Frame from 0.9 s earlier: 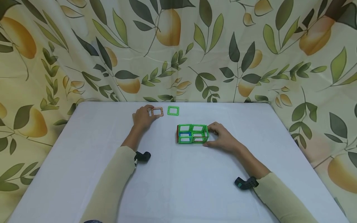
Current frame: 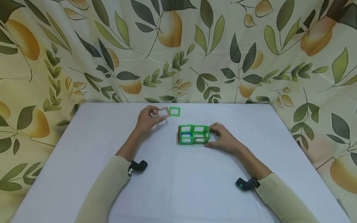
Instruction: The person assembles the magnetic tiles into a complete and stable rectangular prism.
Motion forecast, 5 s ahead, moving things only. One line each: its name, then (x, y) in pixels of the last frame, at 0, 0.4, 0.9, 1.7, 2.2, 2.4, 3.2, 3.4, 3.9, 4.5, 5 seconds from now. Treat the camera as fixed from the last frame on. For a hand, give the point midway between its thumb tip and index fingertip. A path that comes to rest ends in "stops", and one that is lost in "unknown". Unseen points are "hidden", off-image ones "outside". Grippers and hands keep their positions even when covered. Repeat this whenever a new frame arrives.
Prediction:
orange square magnetic tile: (163, 113) (171, 117) (179, 120) (187, 126) (187, 129) stops
left hand: (169, 114) (176, 118) (183, 121) (192, 127) (193, 130) (193, 130) (193, 131) (192, 126) (180, 112) (177, 111) (177, 111)

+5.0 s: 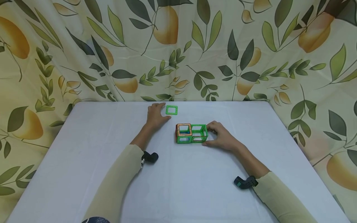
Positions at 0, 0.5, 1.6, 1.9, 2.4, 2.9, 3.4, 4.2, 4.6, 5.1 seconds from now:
green square magnetic tile: (172, 110) (172, 110) (173, 109) (173, 109) (181, 107) (193, 114) (199, 123) (200, 127) stops
left hand: (174, 109) (175, 108) (177, 110) (177, 109) (184, 108) (196, 114) (202, 123) (202, 127) stops

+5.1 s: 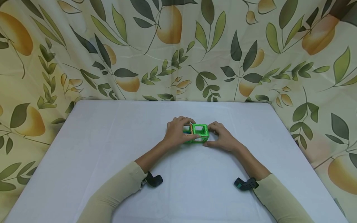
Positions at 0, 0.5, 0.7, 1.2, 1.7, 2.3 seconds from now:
left hand: (203, 129) (203, 130) (203, 129) (200, 129) (188, 134) (185, 136)

